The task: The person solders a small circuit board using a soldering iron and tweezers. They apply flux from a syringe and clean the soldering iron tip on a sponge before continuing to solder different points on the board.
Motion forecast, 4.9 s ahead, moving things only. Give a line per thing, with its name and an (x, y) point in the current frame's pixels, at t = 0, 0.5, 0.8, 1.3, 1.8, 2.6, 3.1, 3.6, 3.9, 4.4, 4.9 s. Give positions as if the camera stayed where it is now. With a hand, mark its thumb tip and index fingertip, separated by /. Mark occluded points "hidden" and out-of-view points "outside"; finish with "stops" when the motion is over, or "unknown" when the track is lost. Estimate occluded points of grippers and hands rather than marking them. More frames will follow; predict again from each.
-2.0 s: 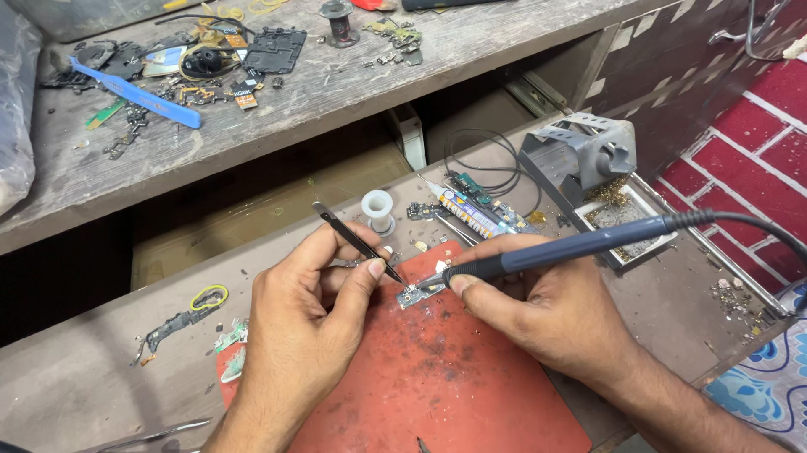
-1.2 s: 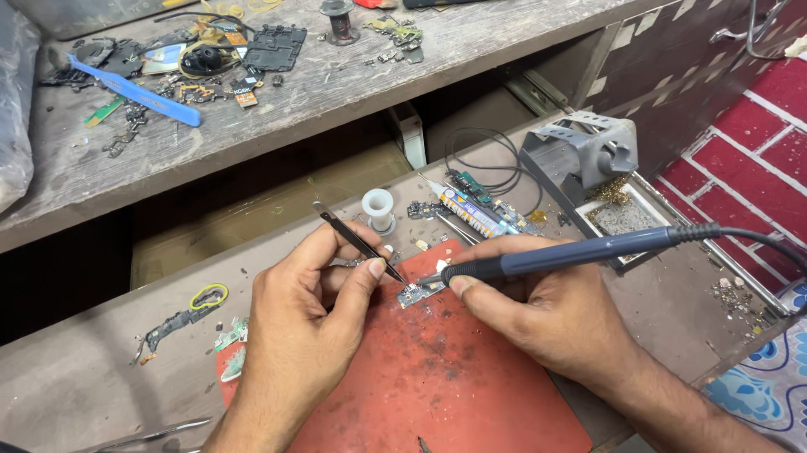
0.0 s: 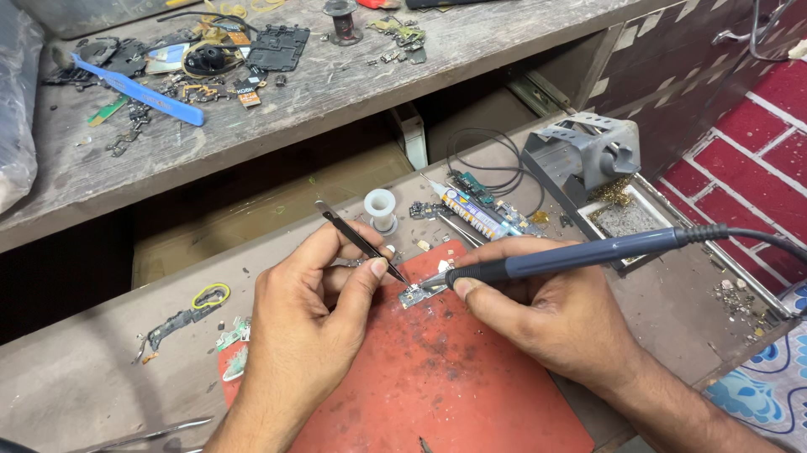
blue soldering iron: (559, 258) (558, 258) (558, 258) (557, 260) (559, 261) (551, 304) (552, 304) (549, 307) (548, 319) (549, 321) (549, 305)
right hand: (468, 289)/(468, 274) (467, 290)/(465, 275) (468, 289)/(466, 273) (468, 291)/(468, 275) (467, 291)/(465, 275) (456, 316)/(450, 289) stops

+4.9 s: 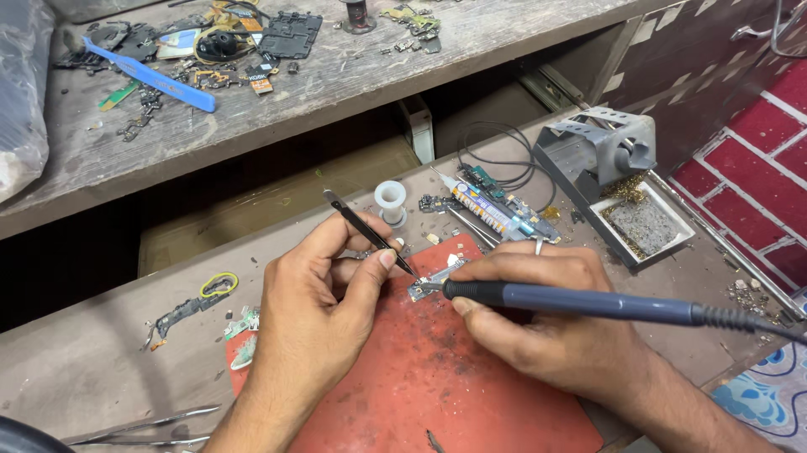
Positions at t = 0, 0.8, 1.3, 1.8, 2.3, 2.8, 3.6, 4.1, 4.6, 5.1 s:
blue soldering iron: (565, 301) (564, 267) (565, 279) (567, 275) (566, 268) (564, 289) (564, 289) (566, 287) (562, 293) (581, 263)
left hand: (385, 254)/(385, 240) (387, 255)/(386, 237) (384, 254)/(386, 237) (370, 251)/(369, 230) (379, 257)/(381, 248) (381, 259)/(383, 243) (379, 257)/(381, 246) (380, 256)/(380, 240) stops
right hand: (467, 307)/(460, 282) (466, 293)/(465, 275) (468, 296)/(467, 276) (467, 295)/(466, 272) (467, 291)/(464, 271) (466, 300)/(461, 282) (467, 302)/(464, 284) (467, 298)/(461, 279) (463, 302)/(461, 283) (478, 286)/(476, 268)

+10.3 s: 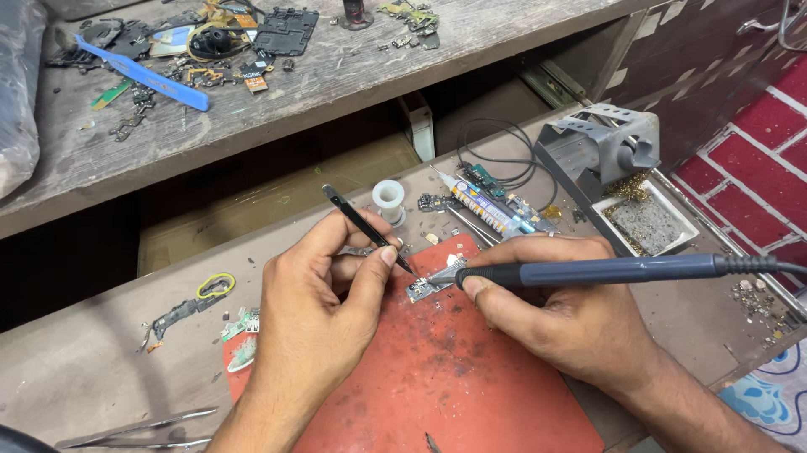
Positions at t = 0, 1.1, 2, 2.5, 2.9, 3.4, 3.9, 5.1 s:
blue soldering iron: (581, 272) (582, 270) (578, 270) (578, 271) (577, 272) (583, 279) (579, 284) (577, 288)

